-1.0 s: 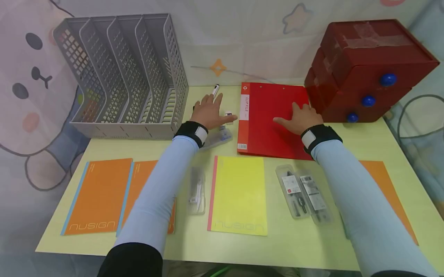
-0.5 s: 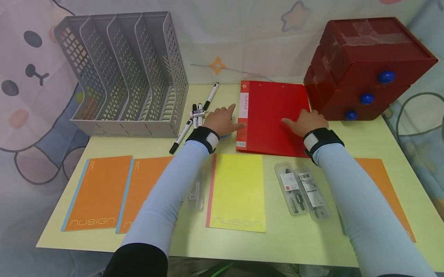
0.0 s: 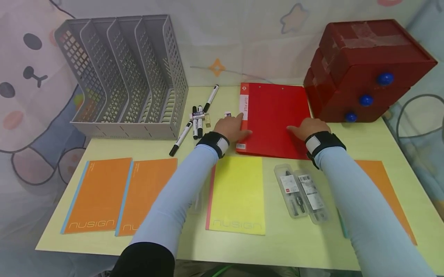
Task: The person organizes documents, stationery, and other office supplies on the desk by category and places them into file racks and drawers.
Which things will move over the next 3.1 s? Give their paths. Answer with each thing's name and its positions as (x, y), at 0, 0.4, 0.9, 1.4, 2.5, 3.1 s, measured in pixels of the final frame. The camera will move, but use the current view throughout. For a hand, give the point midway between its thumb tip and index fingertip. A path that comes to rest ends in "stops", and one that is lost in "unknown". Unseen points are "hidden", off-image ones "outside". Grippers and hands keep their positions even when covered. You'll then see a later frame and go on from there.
red clip file: (274, 121) (273, 120) (272, 119) (267, 118) (240, 78) (210, 47)
left hand: (251, 125) (251, 124) (247, 113) (247, 112) (222, 81) (188, 53)
right hand: (296, 134) (295, 135) (295, 133) (291, 129) (294, 115) (290, 120)

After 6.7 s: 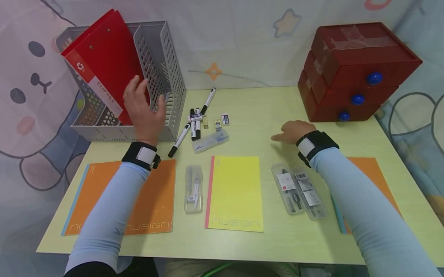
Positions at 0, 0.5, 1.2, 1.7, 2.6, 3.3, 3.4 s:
yellow notebook: (234, 192) (234, 192) (234, 192) (234, 194) (235, 170) (207, 101) (193, 87)
left hand: (166, 92) (217, 134) (224, 168) (225, 168) (234, 136) (194, 84) (179, 74)
right hand: (280, 135) (271, 136) (257, 148) (253, 155) (251, 141) (264, 114) (266, 115)

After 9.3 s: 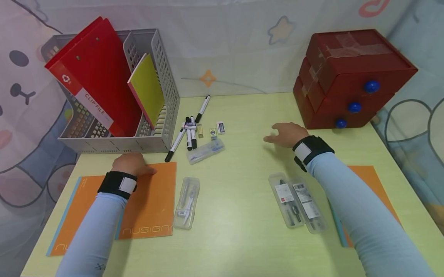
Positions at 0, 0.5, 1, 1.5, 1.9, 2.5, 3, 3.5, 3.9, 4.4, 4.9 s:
orange notebook with blue spine: (147, 202) (149, 197) (154, 173) (180, 130) (203, 108) (226, 113) (232, 118) (231, 112) (194, 75) (117, 47) (105, 52)
left hand: (160, 168) (158, 162) (164, 133) (176, 99) (191, 87) (211, 94) (217, 98) (221, 112) (190, 88) (128, 67) (117, 76)
right hand: (271, 134) (273, 135) (272, 135) (271, 134) (265, 130) (257, 121) (255, 124) (256, 118) (267, 121) (270, 122) (270, 123)

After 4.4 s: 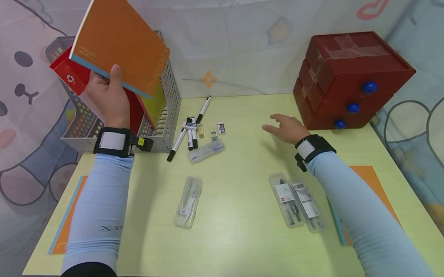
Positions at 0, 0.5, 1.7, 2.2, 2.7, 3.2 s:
orange notebook with blue spine: (121, 48) (109, 53) (130, 76) (146, 97) (147, 93) (147, 91)
left hand: (131, 68) (120, 76) (141, 92) (150, 113) (151, 107) (155, 110)

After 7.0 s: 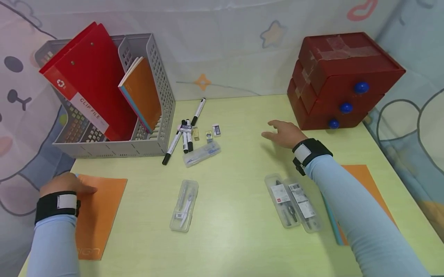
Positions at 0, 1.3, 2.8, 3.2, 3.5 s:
orange notebook with blue spine: (94, 215) (156, 132) (176, 82) (129, 68) (112, 67)
left hand: (103, 182) (157, 111) (168, 78) (122, 66) (104, 67)

